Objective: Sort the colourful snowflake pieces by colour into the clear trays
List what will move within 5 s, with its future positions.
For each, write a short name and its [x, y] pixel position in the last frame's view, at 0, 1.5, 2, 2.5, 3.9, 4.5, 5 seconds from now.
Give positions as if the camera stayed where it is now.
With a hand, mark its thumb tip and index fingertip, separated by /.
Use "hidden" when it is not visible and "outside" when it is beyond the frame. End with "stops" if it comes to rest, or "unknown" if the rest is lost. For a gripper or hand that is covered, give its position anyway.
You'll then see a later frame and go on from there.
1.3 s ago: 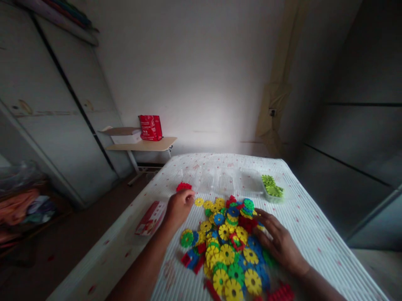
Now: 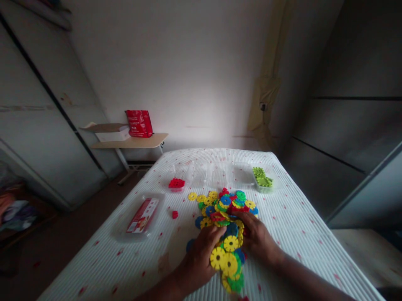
pile of colourful snowflake pieces: [225, 234] [218, 241] [218, 242] [224, 245] stops
small red cube block: hidden [218, 190] [218, 190] [218, 190] hidden [177, 166] hidden
left hand: [215, 257]/[224, 229] [206, 198]/[205, 197] [211, 208]/[214, 203] [226, 206]/[231, 204] [223, 198]/[223, 192] [176, 169]/[179, 163] [210, 203]/[217, 200]
right hand: [237, 234]/[230, 213] [210, 217]/[210, 200] [232, 209]/[228, 204] [245, 212]/[242, 207] [245, 212]/[242, 208] [246, 211]/[242, 208] [254, 208]/[247, 205]

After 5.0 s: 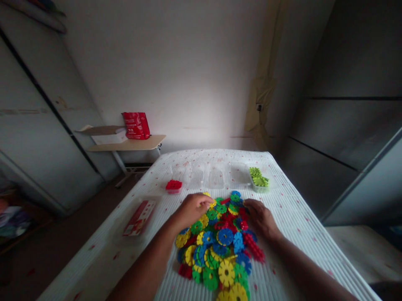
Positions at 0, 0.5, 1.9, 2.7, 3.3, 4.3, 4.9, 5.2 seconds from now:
flat red block: [223, 225] [223, 227] [173, 170] [179, 178] [179, 178] [179, 178] hidden hidden
red studded brick: hidden hidden hidden hidden hidden hidden [197, 177] [178, 171]
left hand: [206, 204]/[213, 201] [219, 230]/[235, 228] [171, 170]/[172, 167] [235, 220]/[247, 218] [240, 207]/[243, 211] [244, 215]/[246, 217] [198, 181]/[200, 177] [179, 171]/[179, 168]

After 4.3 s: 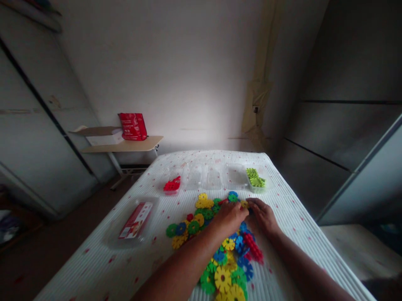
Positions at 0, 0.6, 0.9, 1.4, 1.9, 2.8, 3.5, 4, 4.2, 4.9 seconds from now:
red studded brick: hidden [194, 178] [175, 172] hidden hidden hidden hidden hidden hidden hidden
yellow snowflake piece: [244, 203] [244, 203] [244, 203] [244, 203] [244, 203] [244, 203] [240, 215] [240, 214] [240, 215] [238, 179]
left hand: [241, 216]/[243, 217] [195, 182]/[197, 178] [176, 173]/[176, 170] [171, 168]/[171, 163] [172, 243]/[178, 231] [186, 205]/[190, 203] [187, 210]/[190, 211] stops
right hand: [251, 202]/[246, 202] [250, 203]/[246, 203] [250, 203]/[245, 203] [250, 203]/[245, 203] [250, 203]/[245, 203] [244, 204]/[243, 199] [242, 218]/[236, 213] [240, 220]/[236, 212] [240, 219]/[235, 211] [240, 182]/[239, 181]

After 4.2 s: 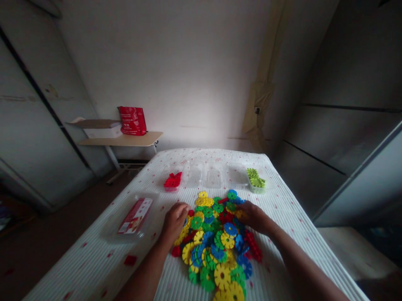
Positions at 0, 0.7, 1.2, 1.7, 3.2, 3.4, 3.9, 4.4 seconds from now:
yellow snowflake piece: [240, 214] [239, 179] [235, 177] stops
pair of green snowflake pieces: hidden hidden hidden [231, 198] [226, 192] [220, 179] [216, 178] [216, 178]
left hand: [188, 207]/[191, 210] [187, 207]/[190, 210] [187, 207]/[190, 210] [187, 207]/[190, 211] [187, 207]/[191, 211] [187, 207]/[191, 211] [187, 208]/[191, 210] [206, 205]/[211, 204]
right hand: [240, 218]/[235, 210] [241, 181]/[240, 180] [234, 195]/[233, 192] [234, 198]/[232, 196] [227, 194]/[225, 194] [222, 180]/[219, 177] [234, 185]/[231, 187] [257, 208]/[253, 210]

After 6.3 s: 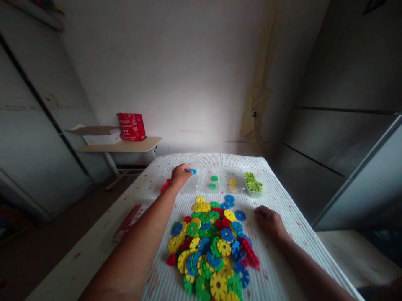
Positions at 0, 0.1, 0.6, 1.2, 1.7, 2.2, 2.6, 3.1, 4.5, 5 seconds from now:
blue snowflake piece: [192, 171] [190, 172] [191, 182] stops
yellow snowflake piece: [230, 215] [230, 215] [230, 215] [229, 213] [230, 208] [234, 184] stops
small red cube block: [187, 219] [187, 219] [187, 219] [187, 219] [187, 219] [187, 219] [187, 219] [187, 219] [185, 219] [185, 209]
left hand: [190, 173]/[190, 172] [189, 174]/[189, 173] [190, 187]/[192, 186] [183, 214]/[186, 214] [183, 214]/[186, 215] [182, 214]/[185, 215] [182, 214]/[185, 215] [183, 214]/[185, 216] [188, 221]/[190, 216] [182, 211]/[188, 206]
right hand: [258, 215]/[255, 215] [258, 215]/[255, 215] [258, 215]/[254, 215] [230, 217]/[227, 210] [232, 209]/[229, 208] [238, 180]/[236, 175] [243, 205]/[239, 207] stops

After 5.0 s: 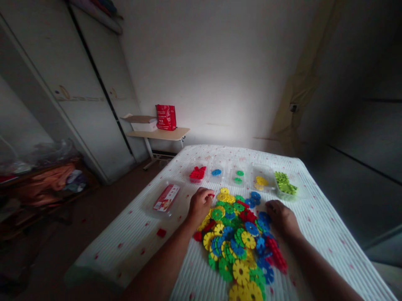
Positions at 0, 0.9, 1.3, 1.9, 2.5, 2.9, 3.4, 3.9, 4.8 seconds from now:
pile of colourful snowflake pieces: [236, 237] [236, 237] [236, 237] [236, 237] [235, 236] [235, 228] [233, 219] [236, 221] [236, 221]
red square block: [161, 232] [173, 228] [178, 226] [203, 169] hidden hidden hidden hidden hidden
long red brick: hidden hidden hidden hidden hidden hidden [279, 245] [279, 245] [278, 234]
left hand: [209, 197]/[214, 193] [165, 224]/[167, 221] [176, 223]/[181, 225] [209, 178]/[207, 171] outside [264, 296]/[275, 292] [259, 246]/[269, 242] [221, 209]/[227, 201] [203, 200]/[205, 201]
right hand: [269, 208]/[265, 207] [268, 208]/[265, 208] [268, 207]/[265, 209] [268, 208]/[264, 208] [269, 208]/[265, 208] [269, 208]/[265, 208] [271, 207]/[267, 207] [275, 209]/[274, 212] [285, 243]/[275, 232]

